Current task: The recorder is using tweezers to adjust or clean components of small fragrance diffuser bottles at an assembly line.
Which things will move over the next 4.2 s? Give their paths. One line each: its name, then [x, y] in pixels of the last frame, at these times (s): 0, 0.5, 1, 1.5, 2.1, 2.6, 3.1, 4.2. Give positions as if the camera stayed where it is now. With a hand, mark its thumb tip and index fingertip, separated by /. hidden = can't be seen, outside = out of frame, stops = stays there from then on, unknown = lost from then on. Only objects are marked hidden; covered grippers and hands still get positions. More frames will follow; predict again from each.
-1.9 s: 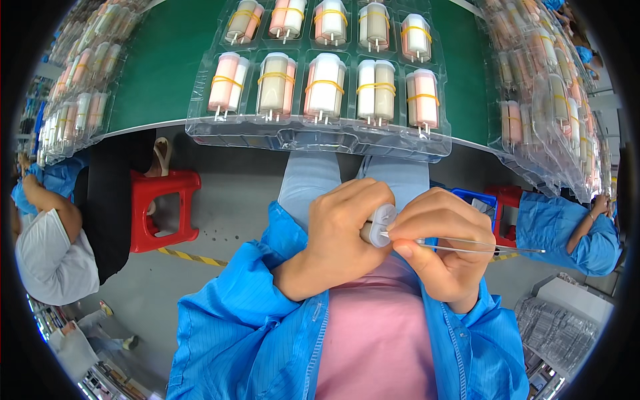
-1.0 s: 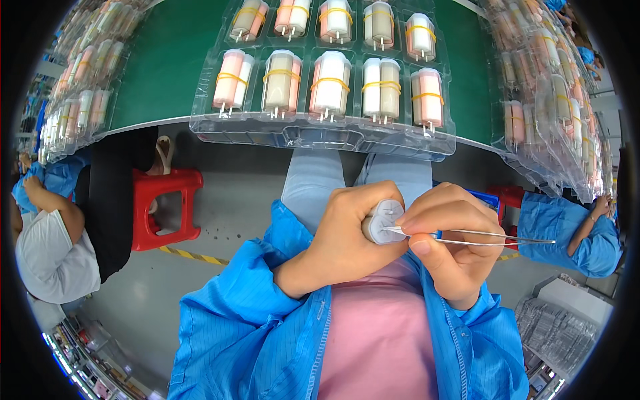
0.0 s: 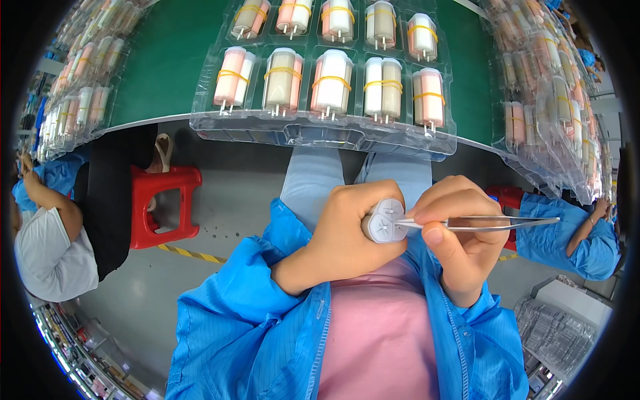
metal tweezers: [477, 223] [473, 217] [471, 218] [474, 218] [472, 229] [490, 215] [475, 222] [482, 204]
rubber-banded bundle of three bottles: [384, 222] [386, 226] [385, 228] [385, 229] [384, 228] [385, 224] [389, 225] [374, 196]
left hand: [403, 235]/[396, 219] [406, 247]/[406, 225] [405, 248]/[404, 228] [402, 245]/[401, 228] [406, 235]/[393, 220] [397, 233]/[392, 218] [407, 232]/[398, 216] [416, 227]/[400, 216]
right hand: [416, 230]/[420, 215] [415, 223]/[418, 207] [414, 224]/[417, 208] [414, 224]/[415, 211] [407, 229]/[408, 218] [438, 218]/[441, 205] [416, 223]/[419, 210] [448, 214]/[444, 194]

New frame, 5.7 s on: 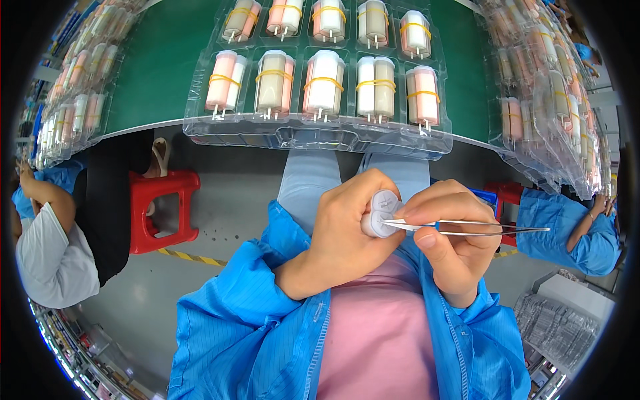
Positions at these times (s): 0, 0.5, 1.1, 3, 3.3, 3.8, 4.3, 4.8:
metal tweezers: hidden [464, 228] [464, 228] [468, 229] [467, 228] [469, 229] [472, 216] [472, 217]
rubber-banded bundle of three bottles: [381, 215] [380, 215] [380, 216] [382, 218] [382, 220] [385, 220] [386, 229] [386, 229]
left hand: [414, 223]/[392, 206] [412, 220]/[390, 206] [405, 222]/[391, 206] [406, 221]/[391, 208] [400, 220]/[390, 209] [388, 218]/[387, 203] [400, 243]/[400, 221] [399, 243]/[398, 222]

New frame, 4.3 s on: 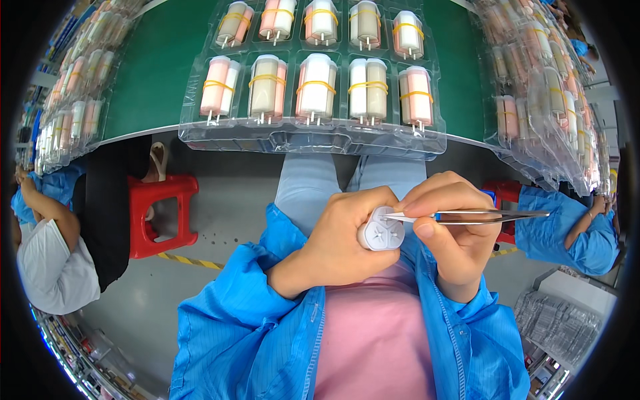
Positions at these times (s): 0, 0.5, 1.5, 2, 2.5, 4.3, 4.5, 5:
metal tweezers: [467, 216] [467, 217] [469, 228] [505, 197] [488, 193] [471, 193] stops
rubber-banded bundle of three bottles: [381, 230] [382, 231] [382, 230] [378, 228] [374, 226] [380, 210] stops
left hand: [396, 244]/[395, 222] [394, 244]/[394, 223] [396, 237]/[389, 216] [393, 245]/[392, 231] [396, 252]/[393, 237] [415, 236]/[407, 218] [415, 236]/[404, 219] [406, 238]/[402, 210]
right hand: [410, 227]/[411, 209] [410, 226]/[411, 209] [403, 228]/[404, 218] [477, 203]/[470, 183] [459, 200]/[450, 185] [441, 204]/[432, 186] [440, 206]/[430, 186] [446, 201]/[434, 183]

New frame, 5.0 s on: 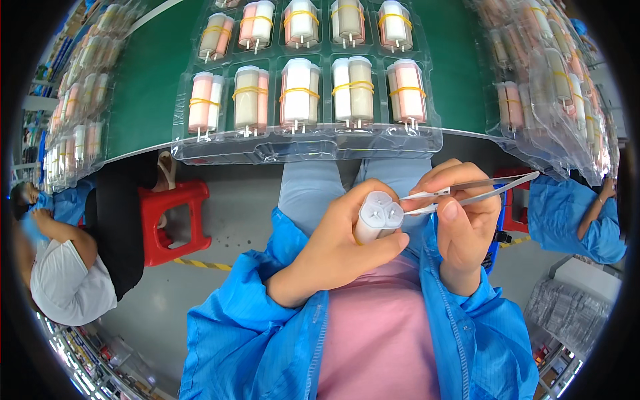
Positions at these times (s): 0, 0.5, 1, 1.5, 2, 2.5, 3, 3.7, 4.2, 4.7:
metal tweezers: [470, 192] [480, 187] [477, 187] [475, 188] [473, 190] [473, 205] [468, 252] [463, 261] [461, 260] [479, 228]
rubber-banded bundle of three bottles: [378, 217] [396, 217] [385, 227] [386, 229] [386, 226] [385, 228] [380, 229] [378, 227] [377, 226] [373, 220]
left hand: [404, 242]/[399, 213] [399, 248]/[407, 201] [407, 253]/[399, 209] [408, 246]/[389, 203] [398, 230]/[382, 199] [402, 229]/[393, 206] [393, 223]/[385, 210] [375, 222]/[378, 209] [386, 216]/[375, 208] [403, 233]/[386, 217]
right hand: [442, 205]/[429, 185] [455, 195]/[443, 175] [448, 197]/[437, 177] [447, 199]/[433, 179] [444, 199]/[431, 178] [438, 217]/[430, 193] [405, 260]/[415, 239] [394, 259]/[404, 240] [396, 255]/[404, 240] [435, 234]/[437, 212]

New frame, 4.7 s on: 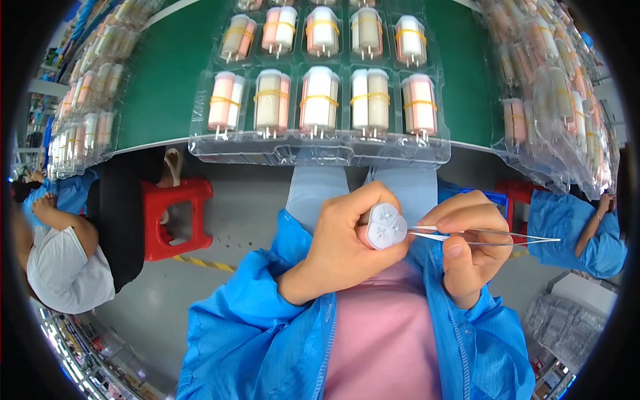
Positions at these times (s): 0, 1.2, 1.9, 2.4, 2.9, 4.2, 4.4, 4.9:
metal tweezers: [483, 236] [479, 145] [478, 144] [476, 143] [477, 142] [475, 143] [477, 132] outside
rubber-banded bundle of three bottles: [383, 227] outside outside stops
left hand: [410, 241]/[395, 224] [413, 0]/outside [413, 7]/outside outside outside [291, 4]/outside [292, 5]/outside outside
right hand: [442, 241]/[445, 221] [453, 123]/[462, 111] [451, 120]/[459, 111] [450, 123]/[460, 112] [450, 120]/[459, 111] [450, 123]/[459, 113] [457, 118]/[459, 111] outside

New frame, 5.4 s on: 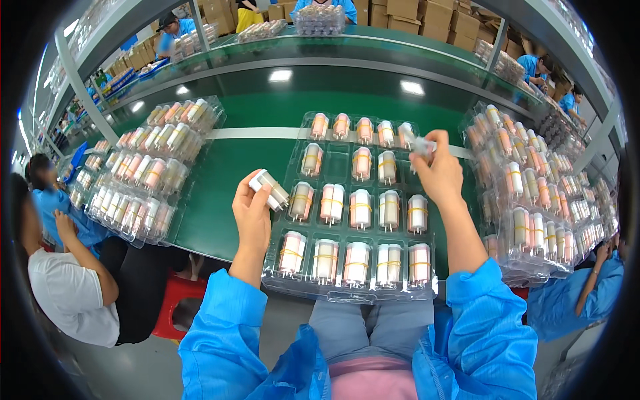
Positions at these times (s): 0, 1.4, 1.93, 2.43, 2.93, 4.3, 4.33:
metal tweezers: [420, 146] [410, 141] [401, 151] [467, 172] [468, 273] [472, 266] [472, 266]
rubber-banded bundle of three bottles: [422, 152] [418, 167] [411, 171] stops
rubber-banded bundle of three bottles: [269, 189] [274, 192] [271, 192] [249, 191] [343, 321] [389, 337] [389, 337]
left hand: [269, 186]/[263, 170] [278, 189]/[261, 172] [276, 189]/[259, 174] [254, 191]/[243, 178] [377, 323]/[361, 321] [413, 336]/[401, 335] [413, 336]/[401, 335]
right hand: [409, 156]/[426, 141] [406, 154]/[431, 147] [406, 165]/[421, 157] [447, 187]/[438, 194] [463, 278]/[460, 275] [456, 265]/[459, 256] [456, 264]/[460, 256]

